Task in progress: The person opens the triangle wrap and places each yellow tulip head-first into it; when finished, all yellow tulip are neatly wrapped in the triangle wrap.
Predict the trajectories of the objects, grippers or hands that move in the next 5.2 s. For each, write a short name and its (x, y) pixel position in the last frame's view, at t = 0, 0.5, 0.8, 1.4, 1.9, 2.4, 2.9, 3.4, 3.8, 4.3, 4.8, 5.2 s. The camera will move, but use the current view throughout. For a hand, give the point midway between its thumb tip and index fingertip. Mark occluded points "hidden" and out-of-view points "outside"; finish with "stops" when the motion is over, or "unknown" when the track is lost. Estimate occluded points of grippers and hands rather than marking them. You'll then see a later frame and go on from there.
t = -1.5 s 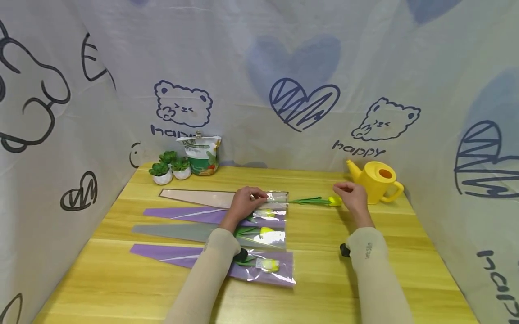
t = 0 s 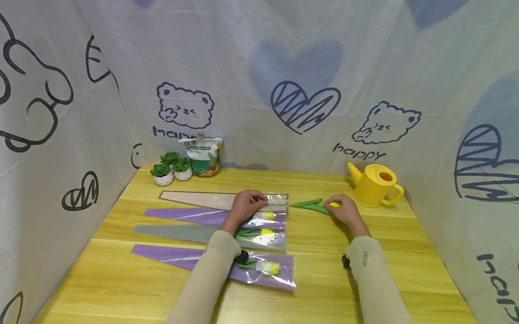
yellow tulip with green stem: (311, 205) (310, 206) (310, 204) (309, 202) (302, 199) (291, 198) (282, 198) (279, 199) stops
right hand: (321, 202) (320, 204) (321, 204) (320, 201) (313, 198) (303, 198) (293, 198) (290, 198) (289, 202) (301, 197) (299, 204) (300, 204)

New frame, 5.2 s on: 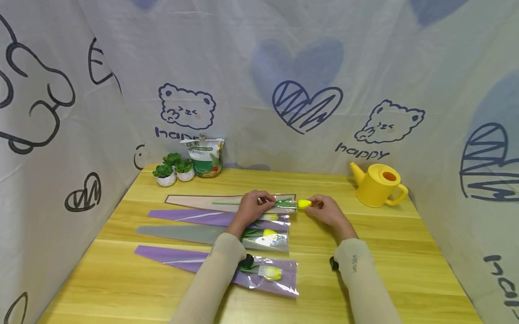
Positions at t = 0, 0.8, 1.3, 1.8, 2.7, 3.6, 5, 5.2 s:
yellow tulip with green stem: (281, 203) (279, 202) (274, 201) (270, 201) (265, 202) (262, 202) (256, 199) (255, 199)
left hand: (272, 200) (272, 198) (274, 198) (274, 198) (275, 197) (273, 195) (256, 192) (249, 193)
right hand: (302, 204) (299, 197) (293, 198) (293, 199) stops

